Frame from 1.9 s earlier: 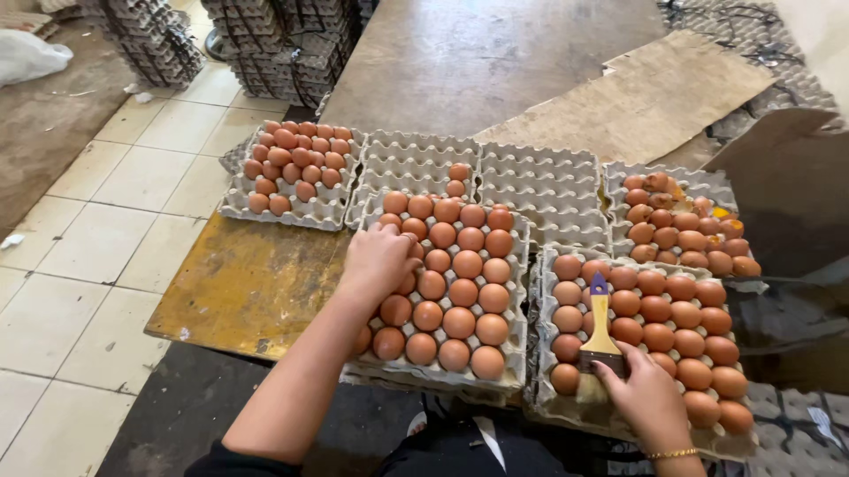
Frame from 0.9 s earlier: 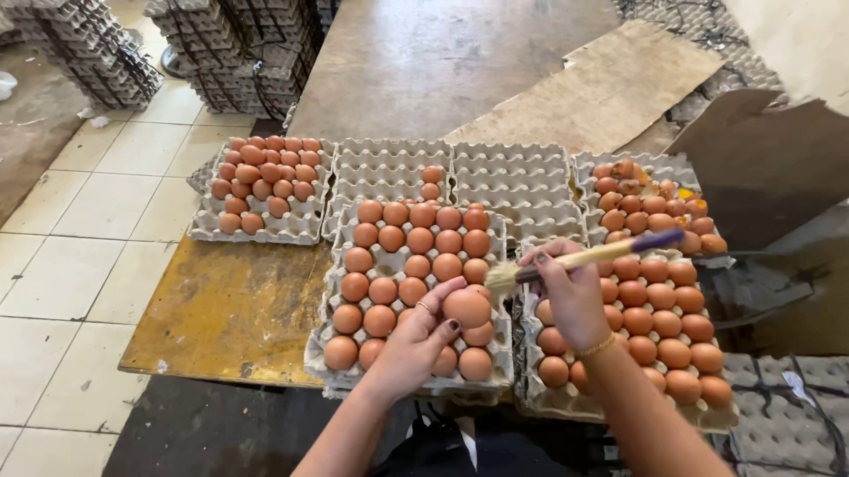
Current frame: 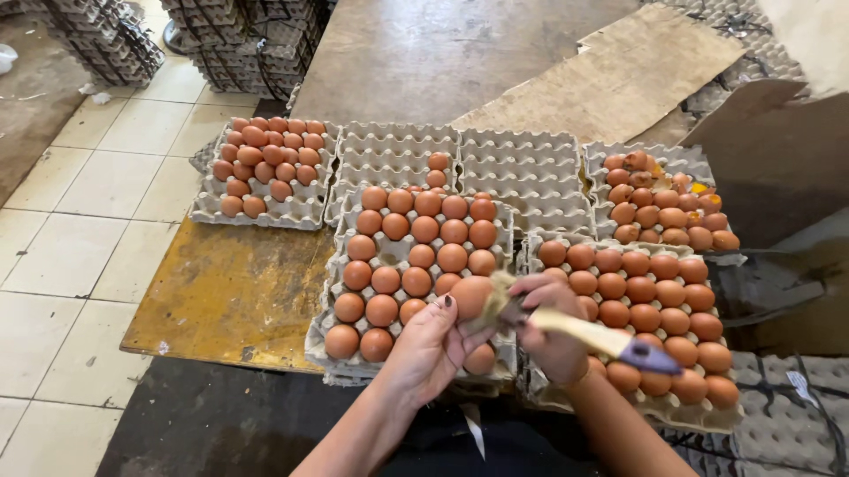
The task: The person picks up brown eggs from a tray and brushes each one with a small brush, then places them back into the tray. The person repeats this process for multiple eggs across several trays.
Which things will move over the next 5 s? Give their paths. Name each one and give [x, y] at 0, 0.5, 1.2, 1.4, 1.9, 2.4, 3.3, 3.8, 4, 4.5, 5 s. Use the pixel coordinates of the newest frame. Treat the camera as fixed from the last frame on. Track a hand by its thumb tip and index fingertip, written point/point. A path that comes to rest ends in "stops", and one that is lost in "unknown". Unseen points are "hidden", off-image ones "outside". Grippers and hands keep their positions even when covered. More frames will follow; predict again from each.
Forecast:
brush with purple-tipped wooden handle: [573, 327] [621, 292] [630, 327] [585, 316] [600, 307] [565, 337] [608, 349] [569, 290] [592, 278] [577, 349] [576, 307]
brown egg: [472, 297] [479, 314] [457, 330] [469, 344] [475, 347] [437, 282] [405, 260] [390, 249] stops
brown egg: [422, 256] [422, 256] [422, 256] [422, 256] [422, 256] [422, 256] [426, 253] [449, 285] [461, 302] [463, 303] [465, 318]
left hand: [454, 297]/[482, 292] [461, 312]/[488, 304] [428, 301]/[471, 304] [440, 316]/[468, 302] [445, 308]/[469, 298] [442, 279]/[443, 254] [431, 255]/[412, 248] [467, 302]/[478, 266] [449, 312]/[456, 270] [451, 307]/[476, 299] [446, 320]/[475, 312]
right hand: [519, 313]/[528, 307] [588, 278]/[575, 284] [565, 313]/[568, 311] [527, 304]/[528, 316] [547, 315]/[549, 310] [526, 338]/[521, 335] [572, 328]/[558, 331] [510, 283]/[515, 286] [542, 271]/[545, 275] [514, 341]/[522, 318] [536, 302]/[532, 306]

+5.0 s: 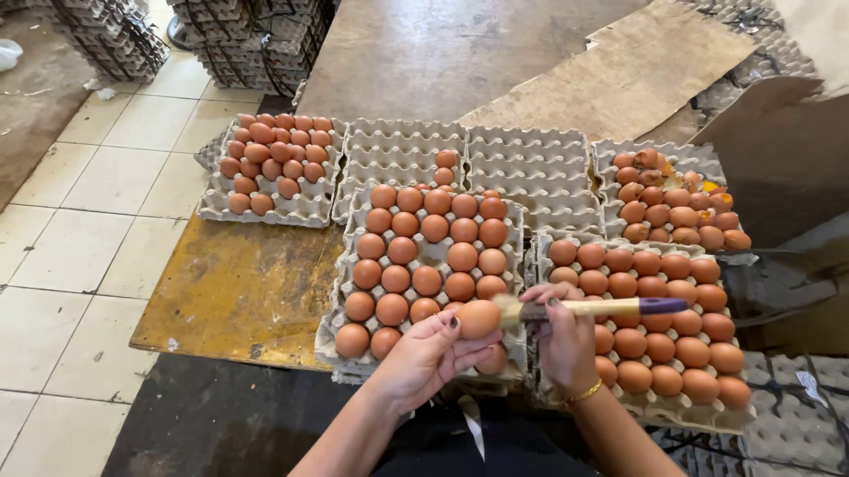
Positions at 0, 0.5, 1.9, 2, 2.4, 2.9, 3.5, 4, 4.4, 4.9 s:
brush with purple-tipped wooden handle: [589, 309] [595, 381] [571, 330] [598, 332] [634, 340] [653, 307] [640, 281] [599, 349] [580, 380] [608, 373]
brown egg: [478, 319] [470, 328] [456, 286] [434, 255] stops
brown egg: [462, 257] [462, 257] [462, 257] [462, 257] [462, 257] [463, 253] [479, 309] [474, 310] [478, 306] [499, 323]
left hand: [458, 321]/[486, 312] [435, 301]/[478, 314] [442, 277]/[445, 260] [443, 251]/[430, 243] [429, 253]/[435, 259] [454, 261]/[467, 231] [459, 324]/[461, 269] [472, 324]/[480, 299] [474, 311]/[482, 298] [484, 317]/[511, 312]
right hand: [548, 303]/[544, 307] [533, 370]/[531, 353] [527, 322]/[522, 327] [554, 319]/[547, 323] [591, 321]/[583, 332] [607, 292]/[596, 301] [578, 271]/[576, 276] [540, 332]/[541, 324] [520, 360]/[532, 343] [550, 357]/[556, 344]

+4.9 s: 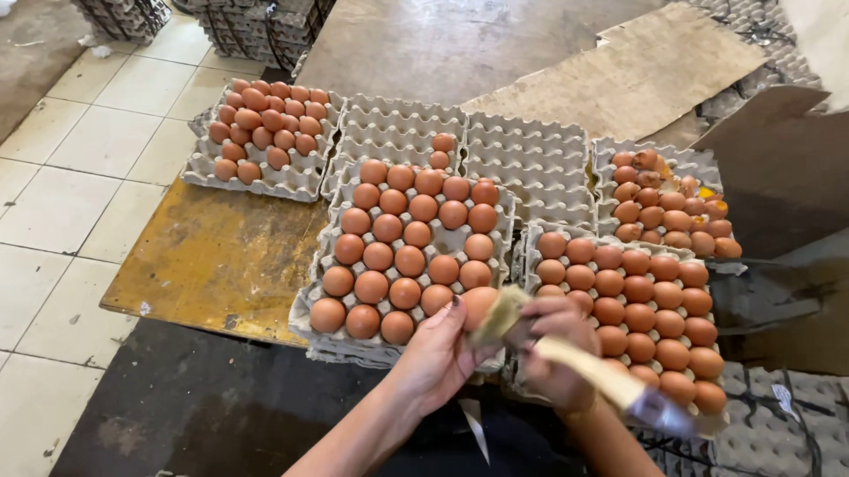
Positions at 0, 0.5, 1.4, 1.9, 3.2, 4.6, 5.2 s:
brush with purple-tipped wooden handle: [584, 364] [637, 313] [696, 314] [640, 297] [641, 308] [658, 317] [703, 282]
brown egg: [479, 309] [491, 323] [477, 327] [500, 347] [453, 322] [452, 235] [450, 238]
brown egg: [479, 246] [479, 246] [479, 246] [479, 246] [479, 246] [479, 246] [516, 264]
left hand: [463, 300]/[492, 298] [467, 305]/[501, 305] [446, 281]/[490, 308] [474, 324]/[493, 291] [456, 294]/[501, 290] [457, 231]/[467, 228] [495, 271]/[520, 231]
right hand: [525, 344]/[534, 331] [583, 290]/[582, 296] [625, 305]/[619, 304] [573, 300]/[573, 305] [570, 288]/[575, 284] [615, 294]/[603, 303] [664, 249]/[645, 249]

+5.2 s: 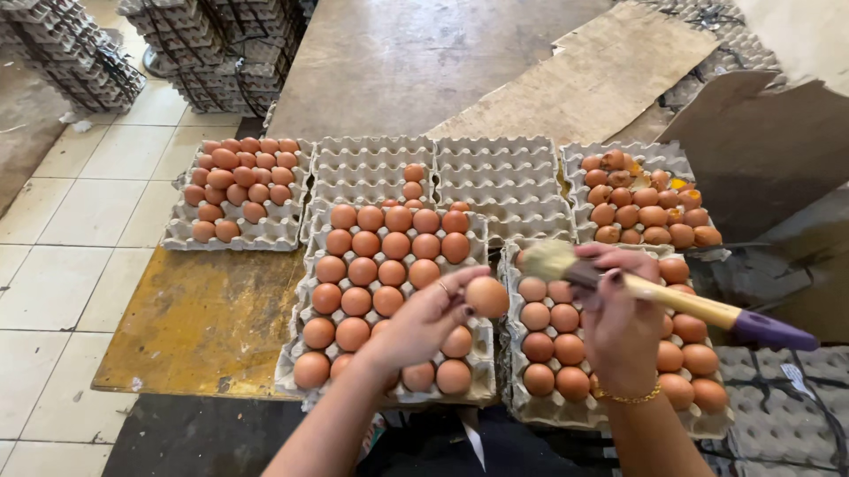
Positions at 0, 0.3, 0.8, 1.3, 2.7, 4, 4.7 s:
brush with purple-tipped wooden handle: [663, 295] [598, 299] [631, 317] [613, 347] [584, 410] [631, 363] [591, 331]
brown egg: [486, 297] [475, 314] [462, 309] [462, 323] [463, 334] [454, 276] [452, 279]
brown egg: [453, 306] [453, 306] [453, 306] [453, 306] [453, 306] [453, 306] [461, 323]
left hand: [468, 306]/[487, 262] [466, 325]/[475, 287] [450, 316]/[460, 296] [444, 315]/[472, 312] [456, 322]/[447, 299] [458, 299]/[452, 282] [466, 346]/[472, 289]
right hand: [620, 267]/[605, 267] [547, 300]/[545, 302] [573, 295]/[574, 293] [548, 324]/[554, 316] [525, 382]/[541, 358] [581, 335]/[583, 332] [533, 321]/[527, 326]

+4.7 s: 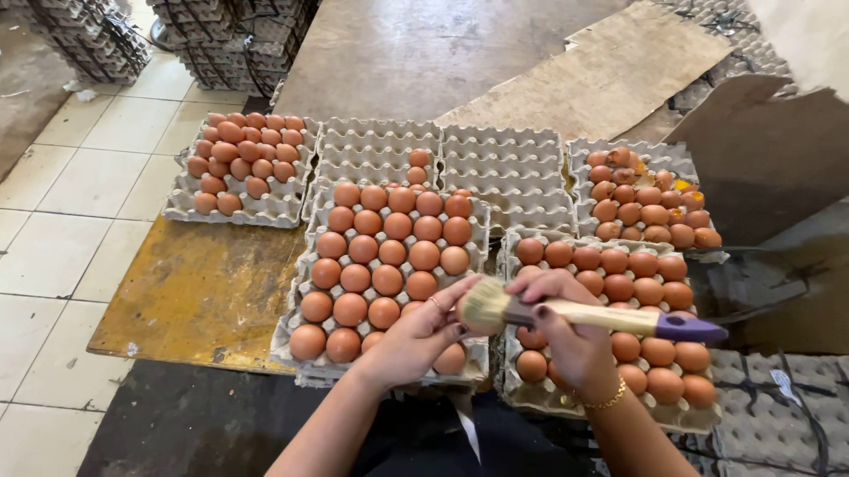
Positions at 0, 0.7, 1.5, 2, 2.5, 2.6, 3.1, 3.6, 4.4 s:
brush with purple-tipped wooden handle: [589, 315] [625, 324] [585, 368] [576, 372] [610, 360] [639, 379] [607, 397] [559, 399] [623, 371]
brown egg: [460, 304] [467, 323] [468, 332] [462, 326] [458, 326] [461, 323] [464, 329] [450, 310] [451, 291]
left hand: [463, 326]/[473, 270] [470, 349]/[458, 276] [451, 322]/[462, 295] [445, 310]/[484, 308] [433, 313]/[450, 286] [443, 315]/[453, 285] [459, 335]/[462, 301] [445, 316]/[452, 290] [419, 283]/[432, 276]
right hand: [532, 302]/[526, 308] [569, 298]/[571, 305] [529, 354]/[533, 345] [516, 354]/[526, 347] [544, 327]/[556, 328] [582, 333]/[591, 328] [543, 363]/[550, 348] [505, 377]/[505, 363] [577, 342]/[572, 342]

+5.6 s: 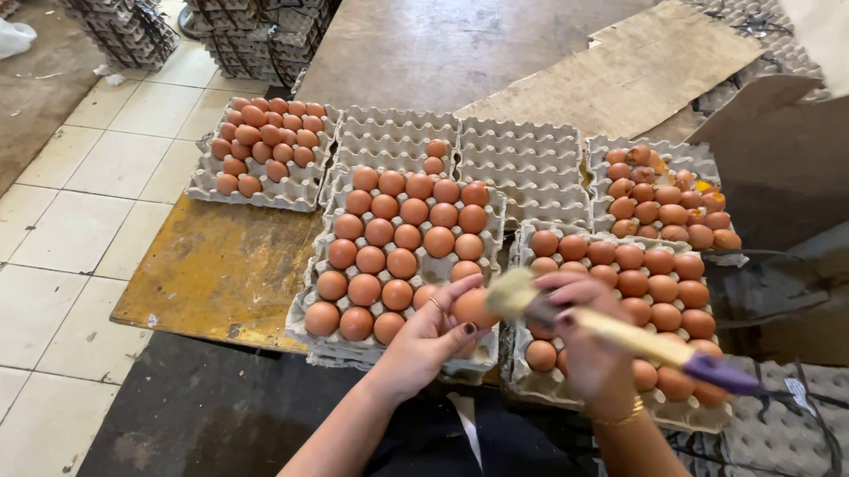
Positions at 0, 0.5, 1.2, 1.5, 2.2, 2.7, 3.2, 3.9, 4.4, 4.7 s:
brush with purple-tipped wooden handle: [624, 335] [589, 377] [647, 319] [621, 297] [653, 300] [608, 362] [583, 360] [619, 336] [634, 361] [643, 366]
brown egg: [475, 307] [472, 306] [480, 320] [486, 335] [479, 325] [476, 312] [468, 316] [448, 288] [439, 269] [438, 268]
left hand: [475, 326]/[482, 278] [464, 312]/[475, 276] [454, 312]/[477, 294] [473, 335]/[489, 306] [474, 342]/[475, 289] [469, 305]/[472, 297] [458, 304]/[472, 301] [444, 287]/[445, 257] [436, 269]/[443, 275] [396, 268]/[414, 255]
right hand: [559, 310]/[554, 303] [529, 354]/[529, 337] [603, 293]/[581, 296] [580, 278]/[556, 295] [608, 277]/[593, 290] [546, 327]/[548, 327] [525, 345]/[526, 344] [579, 309]/[566, 314] [591, 330]/[580, 332] [605, 330]/[595, 336]

